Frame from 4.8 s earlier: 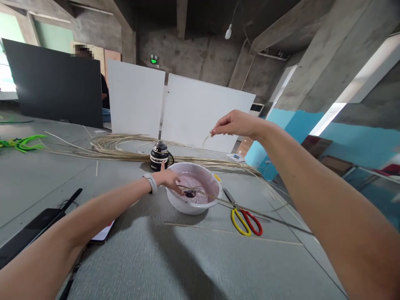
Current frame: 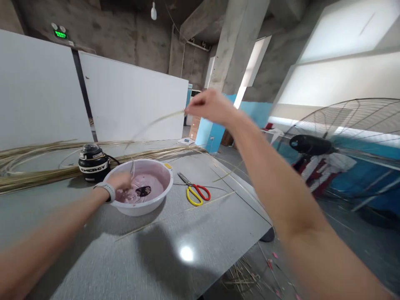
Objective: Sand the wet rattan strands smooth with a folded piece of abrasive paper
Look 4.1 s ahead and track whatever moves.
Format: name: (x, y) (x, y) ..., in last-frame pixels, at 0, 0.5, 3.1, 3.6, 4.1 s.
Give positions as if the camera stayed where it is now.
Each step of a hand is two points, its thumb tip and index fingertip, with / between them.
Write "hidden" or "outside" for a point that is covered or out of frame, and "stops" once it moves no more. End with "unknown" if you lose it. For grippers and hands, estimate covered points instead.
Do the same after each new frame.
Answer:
long wet rattan strand: (153, 122) (174, 134) (83, 120) (79, 153) (74, 202)
left hand: (142, 188)/(136, 187) (130, 179)/(124, 178) (92, 124)/(94, 129) unknown

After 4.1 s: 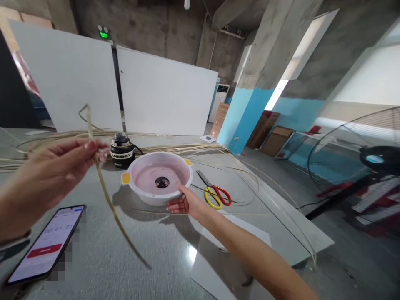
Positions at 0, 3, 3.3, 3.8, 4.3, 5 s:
long wet rattan strand: (103, 185) (111, 166) (120, 166) (81, 137) (101, 136) (146, 201)
short rattan strip: (164, 213) (164, 213) (164, 213) (184, 187) (182, 206) (162, 159)
white basin with yellow handles: (159, 178) (169, 169) stops
left hand: (103, 145)/(105, 146) (95, 149)/(93, 150) (95, 154)/(96, 158) (81, 126)/(86, 127) (98, 122)/(101, 116) (145, 176)/(148, 178)
right hand: (177, 185)/(169, 198) (254, 182)/(263, 189) (179, 189)/(176, 189) (182, 173)/(178, 173) (196, 193)/(194, 191) (163, 168)/(165, 171)

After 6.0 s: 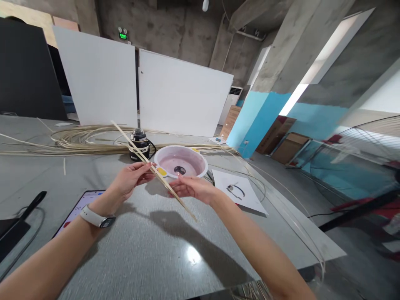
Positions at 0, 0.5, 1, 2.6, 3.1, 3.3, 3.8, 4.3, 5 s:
long wet rattan strand: (160, 178) (159, 178) (158, 178) (172, 187) (178, 152) (199, 110) (193, 164) (182, 188) (177, 188)
short rattan strip: (153, 169) (151, 169) (151, 171) (169, 185) (179, 150) (189, 82) (186, 169) (178, 192) (173, 192)
red and yellow scissors: (210, 178) (210, 178) (210, 178) (210, 178) (210, 178) (210, 178) (221, 193) (221, 190) (225, 208)
left hand: (154, 165)/(155, 164) (147, 165)/(150, 164) (146, 161)/(149, 164) (118, 135)/(122, 137) (155, 81)/(158, 85) (190, 44)/(203, 50) (192, 171)/(188, 183) (183, 193)/(179, 205) (177, 192)/(176, 202)
right hand: (176, 173)/(168, 186) (178, 198)/(173, 204) (178, 199)/(176, 207) (211, 216)/(212, 227) (204, 186)/(200, 197) (208, 209)/(199, 209) (230, 205)/(228, 209) (227, 200)/(228, 194) (231, 222)/(225, 218)

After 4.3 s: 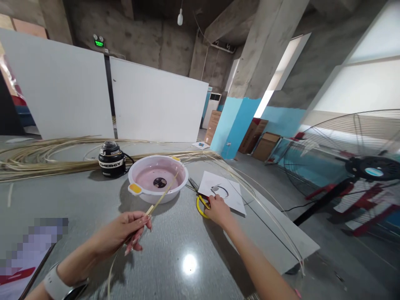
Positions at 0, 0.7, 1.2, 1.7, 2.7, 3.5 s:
long wet rattan strand: (152, 208) (148, 208) (127, 220) (109, 238) (108, 255) (105, 256)
short rattan strip: (148, 213) (143, 213) (119, 230) (100, 246) (96, 265) (95, 265)
red and yellow scissors: (201, 200) (205, 224) (193, 236) (177, 252) (172, 242) (177, 239)
left hand: (152, 215)/(150, 228) (147, 213)/(148, 225) (122, 229)/(124, 244) (101, 246)/(101, 266) (94, 267)/(90, 294) (95, 266)/(90, 292)
right hand: (208, 209)/(209, 201) (210, 236)/(205, 232) unknown

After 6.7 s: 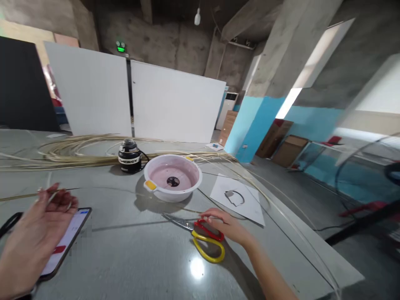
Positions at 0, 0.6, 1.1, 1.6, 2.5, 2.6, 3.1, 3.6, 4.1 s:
long wet rattan strand: hidden (107, 224) (113, 221) (128, 230) (122, 223) (123, 224) (121, 252) (124, 250) (142, 260)
folded piece of abrasive paper: hidden hidden hidden hidden (223, 271) (195, 289) (149, 252) (129, 253) (137, 244)
right hand: (205, 219)/(200, 216) (190, 224)/(188, 210) (193, 232)/(192, 236) (229, 200)/(222, 193) (215, 258)/(210, 258) (196, 269)/(196, 269) (155, 251)/(158, 250) (138, 269)/(142, 256) (137, 266)/(138, 263)

